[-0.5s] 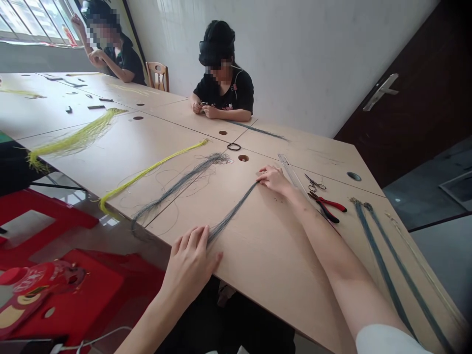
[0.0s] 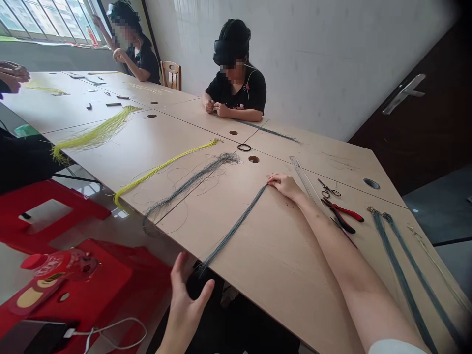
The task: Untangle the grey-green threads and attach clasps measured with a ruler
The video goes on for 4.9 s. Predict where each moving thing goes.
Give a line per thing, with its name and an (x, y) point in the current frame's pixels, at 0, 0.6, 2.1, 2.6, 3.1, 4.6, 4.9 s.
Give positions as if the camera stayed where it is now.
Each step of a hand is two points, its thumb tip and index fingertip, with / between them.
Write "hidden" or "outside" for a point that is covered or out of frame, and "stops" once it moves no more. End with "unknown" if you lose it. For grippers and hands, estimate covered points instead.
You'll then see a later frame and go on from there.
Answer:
grey-green thread bundle: (235, 228) (215, 224) (206, 190) (206, 191) (204, 193) (195, 197) (195, 197)
frayed grey-green thread bundle: (187, 185) (187, 185) (187, 185) (187, 185) (177, 193) (184, 181) (183, 181)
left hand: (207, 274)/(184, 252) (175, 267)/(178, 285) (228, 165)/(231, 163) (226, 153)/(230, 152) (208, 170)/(211, 170) (167, 200)/(173, 197) (164, 206)/(171, 204)
right hand: (270, 182)/(267, 185) (258, 179)/(254, 181) (237, 165)/(234, 167) (233, 163)/(230, 165) (232, 162)/(229, 164) (214, 161)/(208, 161) (208, 165)/(200, 166)

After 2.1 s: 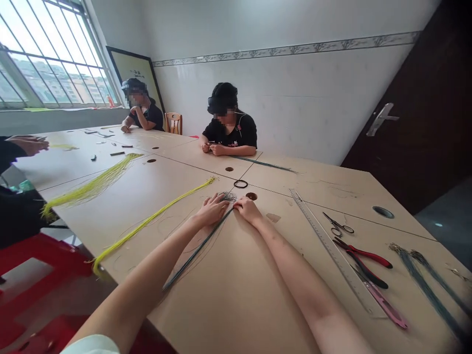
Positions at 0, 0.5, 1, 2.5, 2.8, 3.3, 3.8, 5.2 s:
grey-green thread bundle: (201, 246) (200, 248) (198, 251) (186, 258) stops
frayed grey-green thread bundle: (184, 231) (184, 231) (170, 245) (178, 230) (176, 230) (169, 239) (178, 228) (172, 230)
left hand: (226, 207)/(229, 204) (223, 193)/(227, 191) (204, 215)/(208, 214) (156, 262)/(164, 255) (152, 272)/(161, 266) (110, 310)/(117, 306) (167, 255)/(158, 232) (135, 286)/(145, 277)
right hand: (236, 205)/(232, 207) (231, 203)/(228, 206) (230, 202)/(227, 204) (211, 204)/(204, 203) (205, 209)/(197, 210) (210, 203)/(204, 206) (217, 203)/(201, 197) (218, 193)/(215, 195)

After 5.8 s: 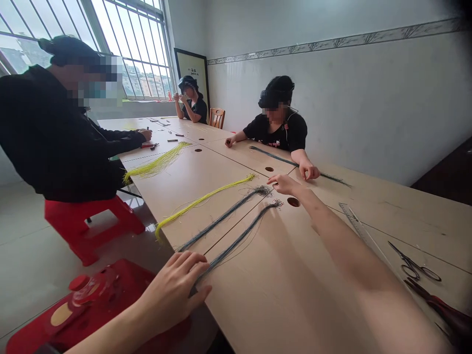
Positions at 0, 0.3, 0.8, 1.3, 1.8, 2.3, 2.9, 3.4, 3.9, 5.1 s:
grey-green thread bundle: (236, 243) (240, 237) (242, 232) hidden hidden hidden hidden hidden hidden (228, 234)
single thread with small metal clasp: hidden hidden hidden hidden hidden (284, 208) (304, 278) (308, 341) outside hidden
left hand: (206, 279)/(209, 270) (200, 274)/(208, 273) (217, 262)/(216, 264) (279, 211)/(280, 203) (281, 210)/(281, 203) (280, 211)/(280, 202) (280, 210)/(281, 203) (280, 210)/(280, 203) (281, 208)/(283, 198) unknown
right hand: (275, 187)/(266, 185) (278, 205)/(273, 205) (285, 197)/(281, 198) (281, 200)/(281, 203) (284, 204)/(281, 204) (291, 214)/(289, 215) outside outside unknown

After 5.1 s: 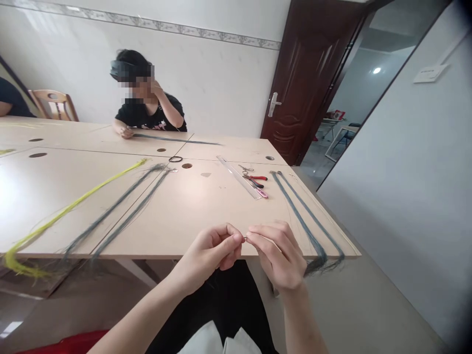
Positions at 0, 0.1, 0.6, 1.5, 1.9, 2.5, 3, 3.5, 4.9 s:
single thread with small metal clasp: (245, 239) (239, 243) (222, 199) (222, 191) (223, 191) (222, 192) (223, 192) (223, 192) (227, 197)
left hand: (244, 232)/(241, 248) (238, 240)/(234, 257) (220, 201)/(218, 210) (223, 190)/(221, 198) (223, 191)/(222, 199) (222, 192)/(218, 200) (223, 195)/(220, 201) (223, 194)/(222, 200) (225, 199)/(225, 204)
right hand: (252, 240)/(246, 237) (247, 245)/(239, 242) (232, 193)/(227, 194) (223, 188)/(220, 190) (225, 187)/(221, 191) (224, 192)/(220, 192) (225, 190)/(223, 194) (224, 192)/(224, 194) (229, 197)/(229, 200)

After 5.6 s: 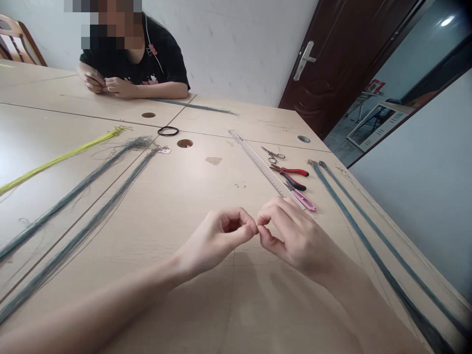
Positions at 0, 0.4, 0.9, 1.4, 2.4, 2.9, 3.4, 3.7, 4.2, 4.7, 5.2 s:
single thread with small metal clasp: (257, 229) (259, 226) (256, 222) (253, 220) (229, 191) (250, 216) (241, 196) (246, 203) stops
red and black pliers: (291, 176) (291, 176) (291, 176) (292, 172) (223, 188) (241, 215) (279, 208) (274, 215) (273, 216) stops
left hand: (258, 226)/(255, 239) (257, 227)/(254, 240) (258, 220)/(250, 234) (253, 217)/(247, 231) (232, 189)/(236, 202) (255, 216)/(253, 234) (237, 197)/(236, 210) (241, 204)/(239, 218) (244, 209)/(241, 222) stops
right hand: (266, 224)/(263, 234) (275, 227)/(272, 235) (284, 199)/(278, 199) (284, 192)/(283, 193) (239, 214)/(240, 214) (240, 242)/(227, 204) (277, 217)/(271, 204) (277, 218)/(266, 214) (277, 219)/(264, 214) (277, 220)/(264, 217) (275, 220)/(263, 219)

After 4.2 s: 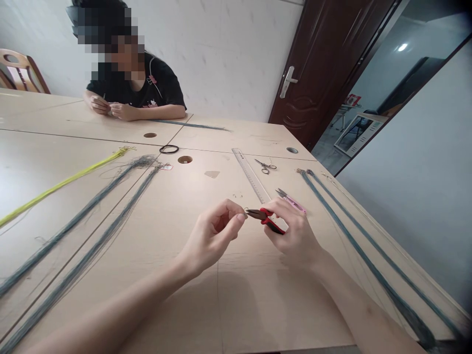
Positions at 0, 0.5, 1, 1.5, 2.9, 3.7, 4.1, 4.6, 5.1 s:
single thread with small metal clasp: (246, 213) (245, 213) (245, 213) (237, 207) (239, 207) (240, 215) (244, 217) (245, 218) (250, 222)
red and black pliers: (267, 219) (265, 220) (265, 219) (263, 220) (261, 220) (306, 189) (299, 197) (299, 202) (299, 202)
left hand: (242, 214)/(240, 226) (242, 215)/(240, 227) (242, 214)/(240, 226) (225, 209)/(228, 224) (242, 206)/(244, 212) (240, 210)/(237, 220) (244, 215)/(241, 224) (245, 218)/(244, 225) (244, 225)/(247, 231)
right hand: (270, 222)/(259, 219) (271, 224)/(259, 221) (270, 223)/(259, 223) (259, 227)/(254, 227) (261, 229)/(256, 226) (301, 194)/(305, 191) (293, 200)/(297, 197) (279, 197)/(277, 199) (252, 224)/(248, 223)

